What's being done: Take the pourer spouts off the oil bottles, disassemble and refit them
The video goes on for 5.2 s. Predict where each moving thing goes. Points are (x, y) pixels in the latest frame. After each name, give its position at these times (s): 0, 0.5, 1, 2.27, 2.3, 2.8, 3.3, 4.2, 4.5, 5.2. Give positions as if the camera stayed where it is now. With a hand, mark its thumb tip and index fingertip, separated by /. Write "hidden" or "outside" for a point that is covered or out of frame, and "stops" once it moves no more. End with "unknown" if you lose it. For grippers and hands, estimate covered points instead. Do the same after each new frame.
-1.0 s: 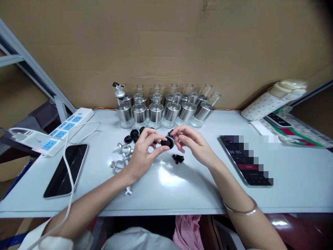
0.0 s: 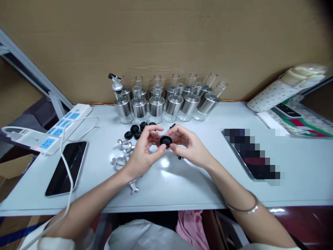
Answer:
black ribbed stopper: (165, 142) (166, 145) (166, 146) (159, 142) (159, 141) (160, 142) (156, 139) (158, 143) stops
black spout lever: (182, 131) (182, 131) (182, 131) (182, 131) (182, 131) (183, 134) (186, 118) (172, 133) stops
left hand: (165, 146)/(163, 132) (165, 150)/(161, 135) (164, 151)/(156, 143) (161, 145)/(165, 137) (160, 145)/(165, 137) (163, 145)/(167, 140) (164, 142)/(163, 128) (167, 147)/(169, 130) (168, 148)/(167, 124) (169, 148)/(172, 124)
right hand: (169, 147)/(169, 139) (169, 150)/(174, 142) (169, 151)/(175, 143) (184, 124)/(180, 124) (185, 124)/(181, 124) (191, 137)/(183, 137) (188, 124)/(186, 124) (175, 133)/(170, 133) (175, 136)/(170, 133) (176, 138)/(169, 131)

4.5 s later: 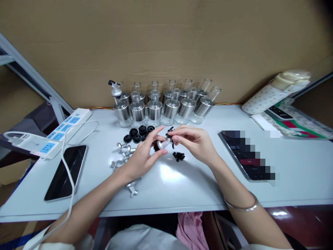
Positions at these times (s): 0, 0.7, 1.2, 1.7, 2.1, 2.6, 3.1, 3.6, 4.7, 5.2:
silver pourer spout: (163, 144) (163, 144) (162, 145) (162, 145) (162, 145) (163, 145) (163, 145) (168, 134) (198, 132) (187, 126)
black ribbed stopper: (156, 146) (157, 147) (156, 148) (155, 148) (156, 147) (157, 147) (157, 146) (161, 136) (197, 139) (186, 135)
black spout lever: (169, 136) (170, 137) (170, 138) (169, 137) (169, 138) (170, 138) (167, 135) (176, 126) (198, 120) (191, 115)
glass oil bottle with steel sleeve: (138, 112) (138, 112) (138, 112) (138, 112) (138, 112) (138, 112) (138, 112) (138, 112) (161, 133) (164, 167)
left hand: (165, 150)/(164, 127) (166, 151)/(169, 128) (168, 153)/(174, 132) (166, 153)/(166, 125) (166, 152)/(166, 124) (166, 152)/(170, 133) (168, 152)/(160, 131) (143, 128)/(139, 125) (169, 134)/(164, 120) (173, 156)/(171, 147)
right hand: (172, 139)/(167, 136) (173, 141)/(166, 134) (171, 143)/(172, 136) (170, 137)/(172, 134) (171, 139)/(170, 136) (173, 142)/(164, 139) (172, 142)/(162, 142) (179, 131)/(173, 130) (204, 118)/(201, 119) (193, 131)/(194, 128)

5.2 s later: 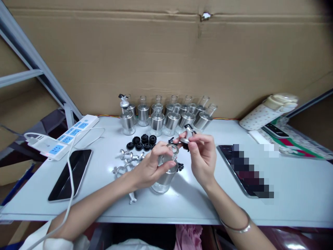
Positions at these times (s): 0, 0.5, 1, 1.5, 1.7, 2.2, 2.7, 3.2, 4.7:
silver pourer spout: (186, 138) (182, 141) (174, 142) (172, 145) (172, 147) (170, 145) (138, 96) (141, 103) (142, 104)
black ribbed stopper: (185, 145) (179, 149) (172, 150) (171, 152) (171, 154) (169, 153) (138, 102) (141, 109) (142, 109)
black spout lever: (189, 128) (184, 129) (178, 131) (174, 134) (174, 136) (172, 134) (134, 86) (139, 97) (141, 98)
glass oil bottle with steel sleeve: (164, 174) (166, 176) (167, 181) (166, 184) (165, 184) (163, 181) (142, 118) (143, 121) (143, 121)
left hand: (172, 164)/(171, 155) (177, 169)/(173, 140) (173, 165)/(171, 137) (173, 167)/(169, 145) (174, 167)/(168, 148) (171, 160)/(164, 146) (145, 106)/(132, 100) (145, 111)/(137, 105) (151, 151)/(154, 151)
right hand: (190, 142)/(192, 140) (181, 157)/(178, 137) (173, 162)/(173, 141) (174, 159)/(170, 144) (174, 160)/(170, 147) (179, 157)/(175, 141) (208, 143)/(203, 127) (199, 145)/(197, 128) (159, 163)/(157, 163)

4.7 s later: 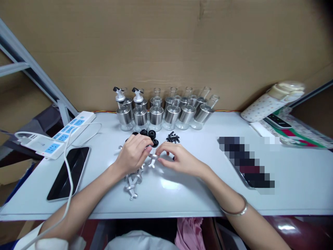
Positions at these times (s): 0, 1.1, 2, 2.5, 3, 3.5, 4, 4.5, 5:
silver pourer spout: (153, 159) (161, 150) (160, 149) (161, 150) (160, 149) (160, 147) (161, 148) (166, 150) (170, 147)
small black spout cap: hidden hidden hidden hidden (170, 153) (170, 140) (169, 143) (173, 146) hidden
left hand: (150, 147)/(153, 146) (162, 161)/(167, 152) (160, 160)/(163, 153) (161, 161)/(164, 154) (160, 160)/(163, 153) (160, 159)/(163, 151) (161, 159)/(164, 151) (162, 163)/(168, 156) (153, 147)/(152, 131)
right hand: (159, 158)/(157, 159) (166, 145)/(162, 144) (173, 151)/(169, 153) (174, 149)/(171, 150) (172, 155)/(169, 157) (171, 142)/(169, 140) (170, 146)/(172, 144) (174, 147)/(163, 147) (171, 139)/(169, 143)

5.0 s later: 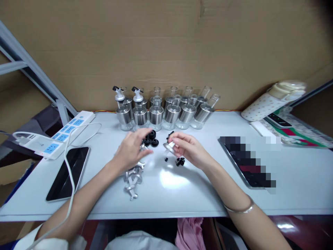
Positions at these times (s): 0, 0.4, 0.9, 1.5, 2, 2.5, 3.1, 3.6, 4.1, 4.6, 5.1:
silver pourer spout: (171, 147) (176, 138) (186, 132) (184, 129) (182, 129) (152, 127) (148, 124) (193, 133) (172, 146) (169, 149) (166, 151)
black ribbed stopper: hidden hidden (138, 138) (141, 128) (141, 135) (143, 136) (138, 136) (159, 145) (161, 149) stops
left hand: (153, 147)/(152, 131) (142, 136)/(146, 131) (147, 137)/(145, 136) (139, 129)/(142, 127) (143, 135)/(142, 134) (144, 137)/(144, 136) (141, 137)/(141, 135) (156, 150)/(159, 144) (158, 155)/(159, 146) (159, 156)/(160, 150) (160, 157)/(160, 154)
right hand: (172, 139)/(170, 143) (180, 132)/(178, 134) (189, 125)/(189, 128) (187, 125)/(185, 127) (184, 125)/(183, 128) (154, 120)/(155, 126) (151, 117)/(148, 123) (199, 125)/(195, 131) (175, 143)/(175, 145) (172, 148)/(172, 150) (170, 150)/(170, 153)

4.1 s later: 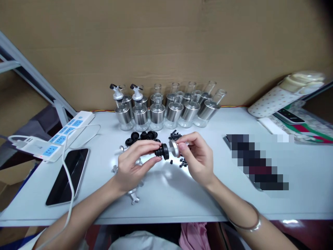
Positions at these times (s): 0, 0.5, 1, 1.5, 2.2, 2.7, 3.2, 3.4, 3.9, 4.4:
silver pourer spout: (174, 149) (171, 152) (168, 154) (165, 149) (164, 145) (162, 150) (160, 157) (160, 157) (160, 146) (162, 146)
black ribbed stopper: (163, 151) (164, 152) (162, 154) (161, 151) (162, 148) (162, 152) (161, 159) (160, 159) (159, 150) (161, 153)
left hand: (159, 158)/(160, 149) (160, 159)/(161, 153) (162, 161)/(161, 157) (162, 154)/(157, 150) (156, 152)/(162, 146) (160, 158)/(160, 148) (159, 165)/(154, 156) (159, 166)/(155, 157) (158, 153)/(160, 143) (163, 161)/(164, 144)
right hand: (178, 145)/(178, 147) (174, 150)/(174, 152) (172, 152)/(172, 156) (168, 146)/(160, 145) (163, 152)/(160, 143) (163, 157)/(160, 150) (164, 165)/(163, 159) (164, 165)/(163, 159) (161, 156)/(160, 147) (162, 157)/(167, 151)

